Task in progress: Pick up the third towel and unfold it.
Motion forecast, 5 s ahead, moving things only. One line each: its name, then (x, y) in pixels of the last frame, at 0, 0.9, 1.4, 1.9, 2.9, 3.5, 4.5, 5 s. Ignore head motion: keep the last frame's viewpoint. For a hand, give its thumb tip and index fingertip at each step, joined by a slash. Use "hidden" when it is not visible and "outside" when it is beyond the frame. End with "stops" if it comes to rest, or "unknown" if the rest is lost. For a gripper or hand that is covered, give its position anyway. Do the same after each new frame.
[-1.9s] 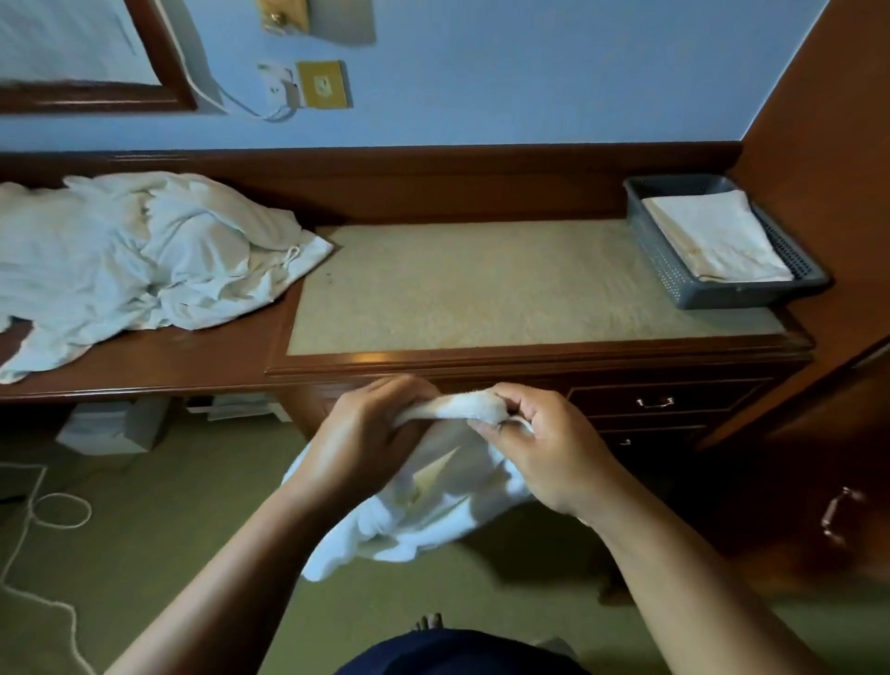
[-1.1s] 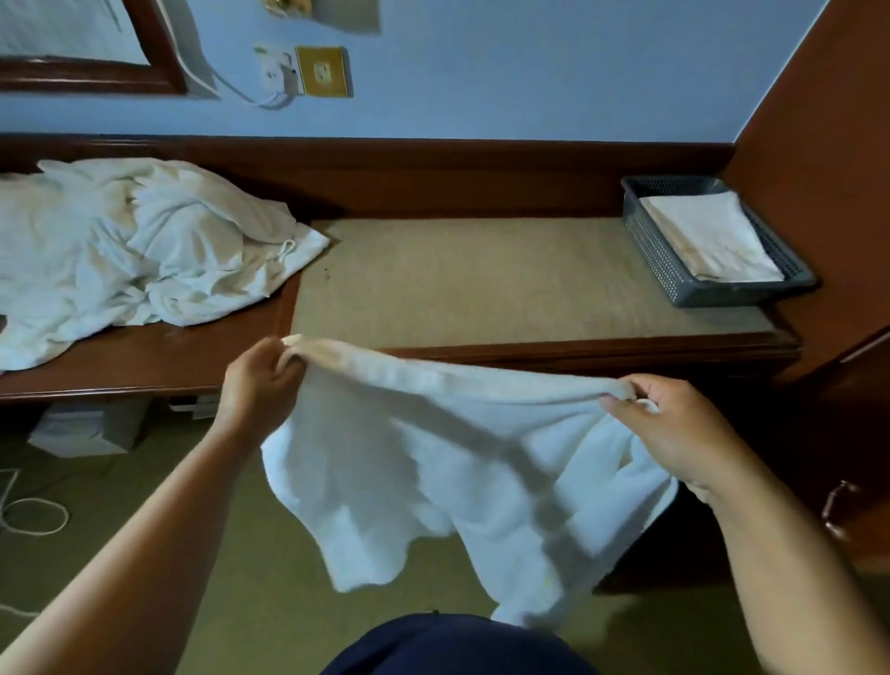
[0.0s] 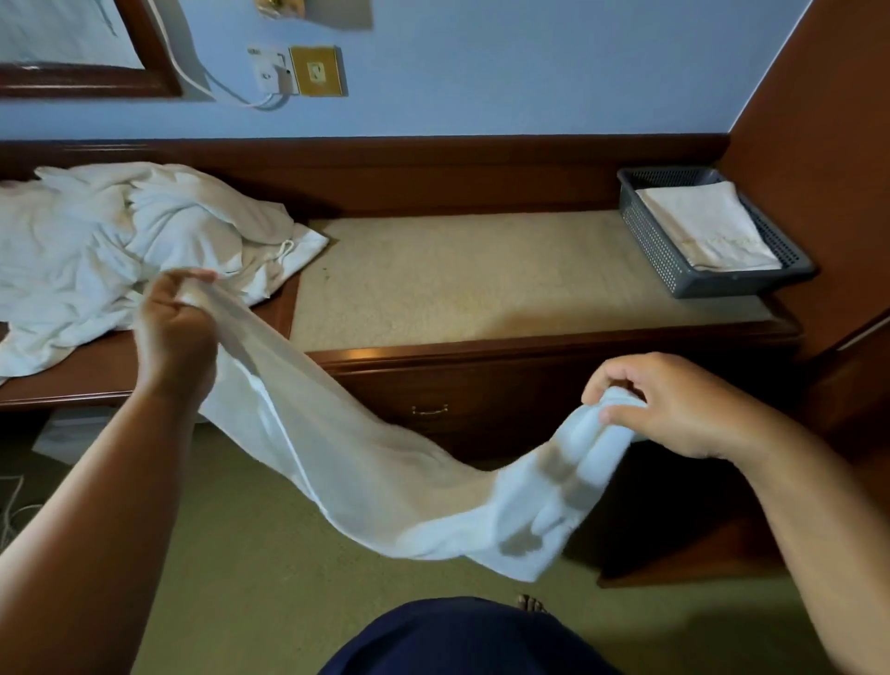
white hotel towel: (396, 487) (427, 488) (456, 447) (431, 502) (411, 408) (423, 412) (424, 498) (445, 494)
left hand: (192, 327)/(220, 280) (362, 366)/(375, 354) (394, 411)/(427, 380) (427, 410)/(432, 388) (406, 230)/(390, 253) (289, 217)/(280, 247) (454, 346)/(467, 372) (450, 399)/(466, 397)
right hand: (600, 417)/(587, 406) (464, 376)/(469, 370) (518, 365)/(514, 364) (441, 388)/(453, 389) (468, 342)/(456, 357) (524, 351)/(553, 383) (475, 375)/(476, 373) (467, 372)/(468, 365)

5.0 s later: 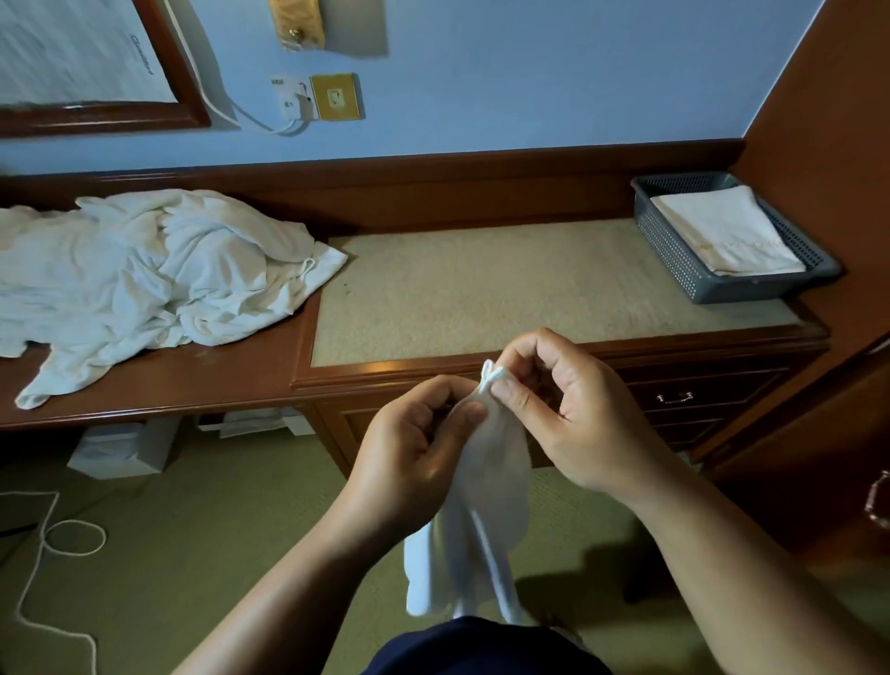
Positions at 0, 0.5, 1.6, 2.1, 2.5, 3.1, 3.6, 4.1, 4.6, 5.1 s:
white hotel towel: (480, 501) (496, 497) (614, 430) (687, 444) (705, 489) (653, 433) (556, 392) (491, 428) (481, 427) (468, 433)
left hand: (481, 408)/(497, 405) (519, 404)/(531, 399) (228, 498)/(228, 505) (614, 377)/(635, 357) (722, 420)/(718, 410) (636, 367)/(643, 364) (566, 340)/(564, 327) (486, 383)/(479, 377) (379, 503)/(374, 512) (242, 474)/(247, 470)
right hand: (497, 381)/(498, 374) (542, 397)/(535, 394) (669, 339)/(666, 337) (680, 359)/(665, 354) (780, 382)/(771, 381) (681, 355)/(675, 329) (595, 349)/(589, 341) (524, 322)/(512, 326) (596, 272)/(588, 274) (680, 361)/(681, 372)

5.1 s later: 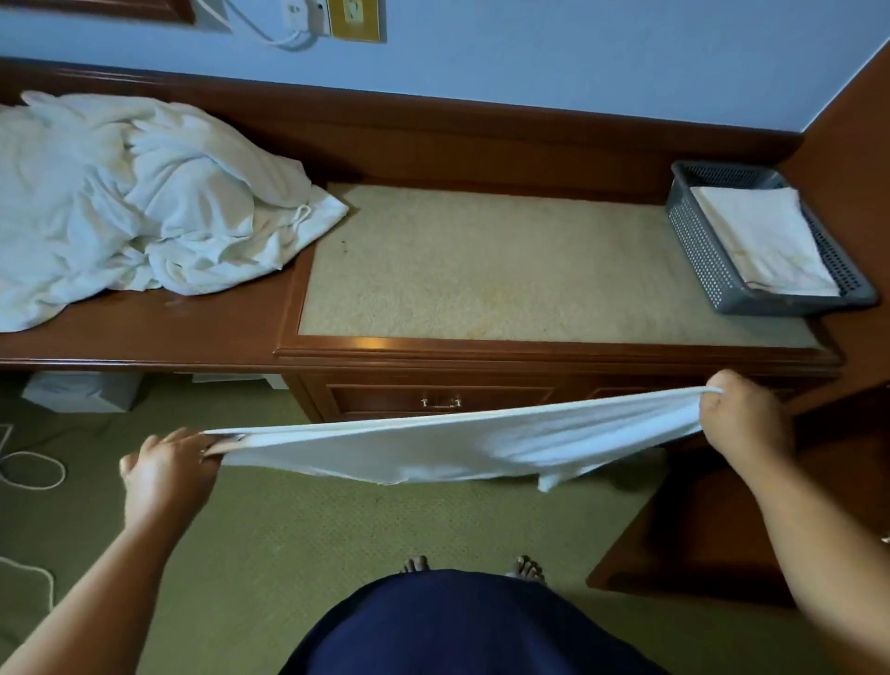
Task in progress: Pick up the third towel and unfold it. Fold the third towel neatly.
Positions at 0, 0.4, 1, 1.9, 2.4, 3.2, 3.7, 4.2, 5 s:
white hotel towel: (473, 445) (485, 431) (532, 256) (504, 237) (504, 258) (504, 274) (495, 274) (494, 279) (511, 272)
left hand: (213, 459)/(219, 455) (234, 367)/(240, 345) (330, 144)/(332, 147) (359, 172)/(360, 168) (398, 212)/(381, 197) (354, 321)/(338, 333) (341, 332)/(321, 313) (499, 338)/(502, 322) (522, 354)/(517, 338)
right hand: (719, 396)/(715, 406) (756, 381)/(747, 385) (754, 183)/(749, 186) (610, 184)/(624, 181) (627, 234)/(635, 236) (522, 338)/(506, 320) (548, 358)/(545, 333) (658, 352)/(679, 349) (675, 371)/(678, 368)

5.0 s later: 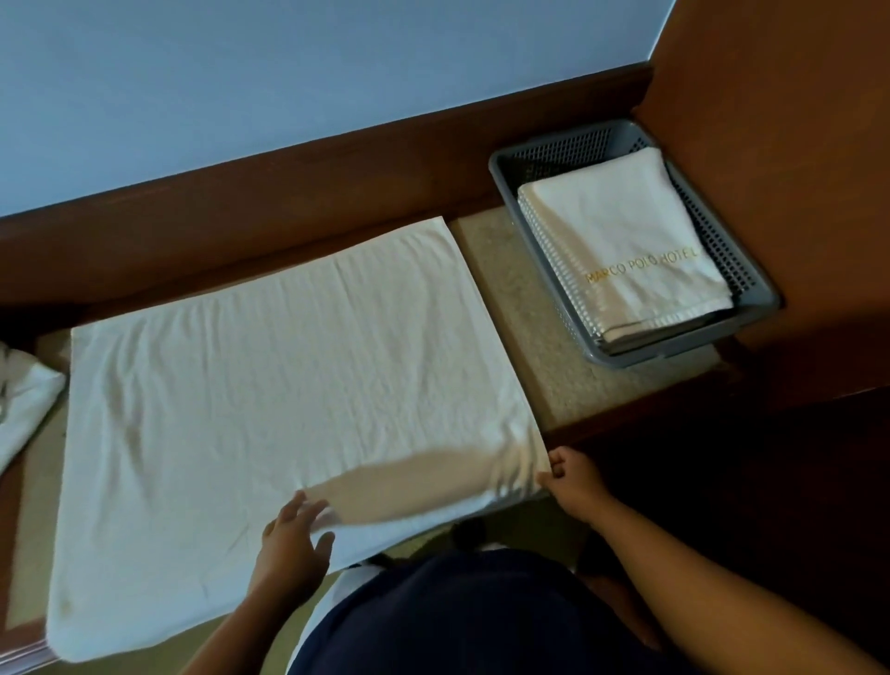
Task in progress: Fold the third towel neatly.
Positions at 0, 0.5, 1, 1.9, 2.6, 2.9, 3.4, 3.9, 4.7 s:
white hotel towel: (285, 425) (290, 420) (295, 404) (224, 399) (308, 406) (327, 403) (273, 397) (257, 400) (266, 433)
left hand: (328, 538)/(326, 503) (317, 533)/(317, 499) (173, 555)/(130, 530) (88, 406)/(54, 394) (328, 302)/(317, 264) (384, 290)/(374, 254) (326, 478)/(327, 427) (88, 604)/(39, 608) (113, 636)/(94, 646)
right hand: (540, 480)/(544, 473) (523, 478)/(527, 456) (311, 495)/(290, 444) (120, 366)/(110, 337) (410, 257)/(421, 229) (422, 259)/(436, 232) (440, 430)/(459, 390) (229, 568)/(195, 524) (94, 410)/(104, 413)

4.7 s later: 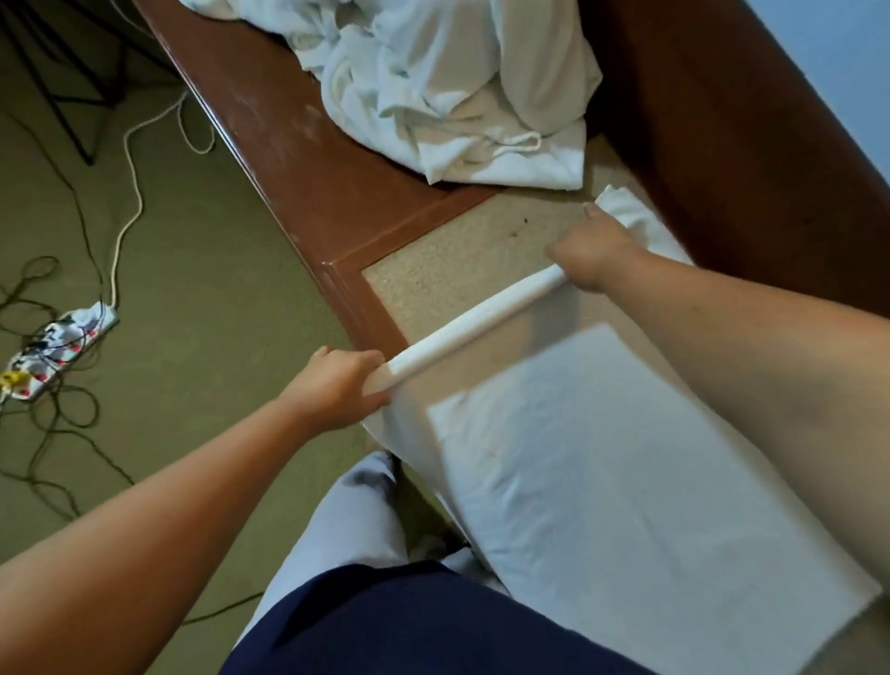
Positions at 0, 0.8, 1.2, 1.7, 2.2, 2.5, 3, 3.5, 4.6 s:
white hotel towel: (612, 459) (671, 533) (690, 556) (642, 587) (630, 581) (673, 575) (697, 540) (753, 504) (698, 547)
left hand: (389, 390)/(380, 380) (445, 570)/(448, 545) (427, 530)/(419, 512) (378, 626)/(372, 579) (367, 592)/(368, 567) (387, 520)/(398, 479) (637, 438)/(640, 383) (710, 359)/(717, 310) (604, 565)/(618, 503)
right hand: (576, 259)/(568, 263) (741, 523)/(758, 482) (550, 619)/(572, 604) (473, 593)/(486, 603) (473, 668)/(469, 674) (471, 616)/(519, 590) (672, 432)/(707, 417) (734, 387)/(771, 367) outside

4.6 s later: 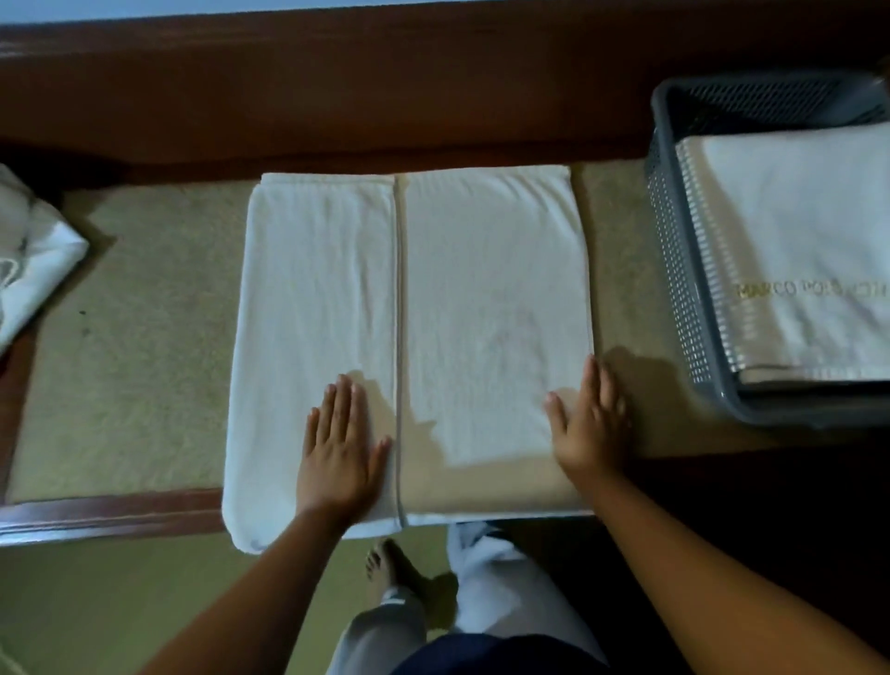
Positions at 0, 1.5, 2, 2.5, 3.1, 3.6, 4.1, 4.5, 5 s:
white hotel towel: (410, 348) (298, 423) (317, 368) (338, 333) (321, 321) (320, 341) (304, 363) (318, 370) (307, 441)
left hand: (384, 436)/(350, 388) (223, 655)/(226, 602) (322, 465)/(297, 414) (325, 288)/(330, 267) (259, 205)/(256, 226) (294, 372)/(255, 334) (263, 532)/(232, 492) (281, 555)/(264, 544) (264, 643)/(243, 665)
right hand: (550, 397)/(588, 371) (314, 537)/(305, 478) (410, 378)/(406, 328) (411, 312)/(414, 270) (368, 196)/(375, 159) (375, 395)/(395, 330) (335, 565)/(312, 537) (379, 532)/(422, 532) (352, 617)/(386, 592)

